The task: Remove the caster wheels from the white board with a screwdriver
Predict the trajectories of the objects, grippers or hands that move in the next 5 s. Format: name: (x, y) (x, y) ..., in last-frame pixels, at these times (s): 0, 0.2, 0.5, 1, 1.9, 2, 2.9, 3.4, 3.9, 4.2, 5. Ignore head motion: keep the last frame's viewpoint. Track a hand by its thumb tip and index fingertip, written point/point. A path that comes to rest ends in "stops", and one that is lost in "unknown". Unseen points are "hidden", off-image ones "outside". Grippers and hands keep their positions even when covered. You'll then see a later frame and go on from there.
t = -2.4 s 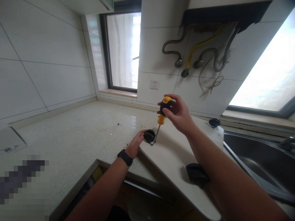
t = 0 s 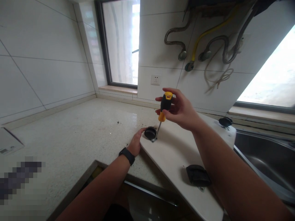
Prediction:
right hand: (161, 113)/(162, 92) (155, 111)/(161, 93) (159, 110)/(163, 89) (158, 109)/(162, 89) (159, 109)/(163, 91) (158, 110)/(162, 91) (158, 110)/(163, 89) (155, 109)/(160, 91) (155, 110)/(163, 93) (158, 107)/(167, 88) (159, 110)/(165, 89)

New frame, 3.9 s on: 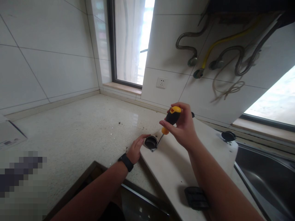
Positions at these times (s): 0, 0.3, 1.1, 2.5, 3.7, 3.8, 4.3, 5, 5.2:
right hand: (160, 123)/(170, 107) (162, 122)/(174, 101) (163, 124)/(172, 103) (159, 127)/(172, 101) (161, 125)/(175, 102) (162, 123)/(176, 100) (165, 122)/(176, 103) (166, 121)/(173, 107) (161, 122)/(170, 109)

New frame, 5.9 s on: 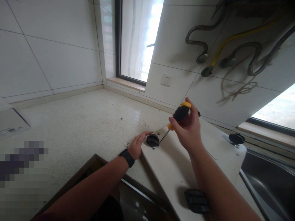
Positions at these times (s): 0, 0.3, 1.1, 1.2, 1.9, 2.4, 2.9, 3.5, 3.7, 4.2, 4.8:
yellow and black screwdriver: (176, 120) (177, 120) (177, 122) (177, 122) (179, 121) (187, 124) (185, 126) (187, 126) stops
black caster wheel: (153, 141) (153, 141) (153, 141) (153, 141) (153, 141) (153, 141) (153, 141) (152, 142) (152, 140) (130, 120) (104, 111)
small dark screw: hidden hidden hidden hidden hidden (172, 148) (174, 145) (179, 142) (180, 142) (180, 144) (186, 146)
left hand: (145, 133)/(153, 134) (145, 134)/(153, 134) (145, 134)/(153, 134) (145, 134)/(153, 134) (145, 134)/(153, 134) (146, 134)/(153, 134) (148, 136)/(154, 135) (154, 148)/(152, 135) (152, 145)/(151, 138) (131, 122)/(129, 122) (106, 112)/(100, 111)
right hand: (169, 119)/(185, 99) (173, 117)/(182, 101) (170, 120)/(182, 102) (170, 120)/(182, 102) (177, 118)/(187, 105) (187, 115)/(189, 114) (188, 116)/(185, 119) (191, 116)/(187, 118) (191, 116)/(187, 119) (190, 116)/(187, 119) (188, 117)/(187, 119)

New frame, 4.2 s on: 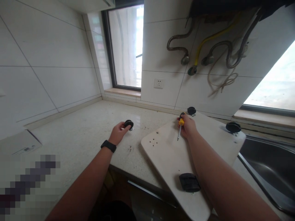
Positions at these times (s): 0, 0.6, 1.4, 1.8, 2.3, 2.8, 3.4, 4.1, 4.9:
yellow and black screwdriver: (181, 123) (182, 122) (182, 122) (181, 121) (176, 119) stops
black caster wheel: (129, 125) (105, 120) (111, 117) stops
small dark screw: (177, 140) (183, 141) (184, 143) (182, 141) (158, 127) (156, 126) (155, 127) (120, 120) (122, 124)
left hand: (130, 126)/(129, 126) (107, 121)/(102, 121) (114, 117)/(109, 117) (115, 115)/(110, 116) (155, 129)/(155, 123) (157, 129)/(157, 127) (155, 128)/(156, 128) (122, 120)/(120, 121) (123, 123)/(121, 123)
right hand: (182, 113)/(180, 116) (180, 114)/(180, 116) (179, 114)/(180, 115) (177, 114)/(179, 115) (177, 112)/(185, 115) (176, 112)/(185, 115) (176, 113)/(186, 115) (175, 113)/(180, 115) (175, 114)/(179, 115)

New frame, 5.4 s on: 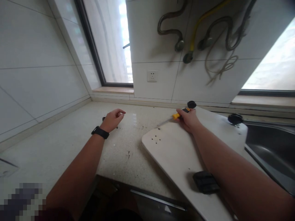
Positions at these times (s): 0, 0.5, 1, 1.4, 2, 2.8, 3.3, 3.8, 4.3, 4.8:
yellow and black screwdriver: (176, 116) (177, 116) (200, 119) outside (283, 207) (274, 206) (272, 204) outside outside (283, 191)
left hand: (123, 115)/(125, 115) (198, 210)/(189, 194) (194, 186)/(200, 181) (181, 201)/(190, 204) (160, 181)/(160, 172) (154, 179)/(156, 179) (156, 177)/(158, 178) (189, 201)/(205, 195) (189, 193)/(202, 184) (183, 194)/(176, 166)

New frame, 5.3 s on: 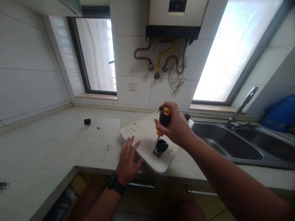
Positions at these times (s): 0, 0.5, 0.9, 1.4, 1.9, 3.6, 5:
left hand: (143, 158)/(140, 142) (143, 158)/(140, 142) (141, 158)/(140, 143) (146, 145)/(150, 141) (159, 140)/(161, 139) (120, 133)/(123, 135) (121, 132)/(125, 136)
right hand: (156, 122)/(161, 108) (151, 121)/(151, 109) (154, 123)/(154, 106) (154, 121)/(153, 108) (155, 121)/(152, 102) (152, 120)/(155, 105) (152, 122)/(155, 99)

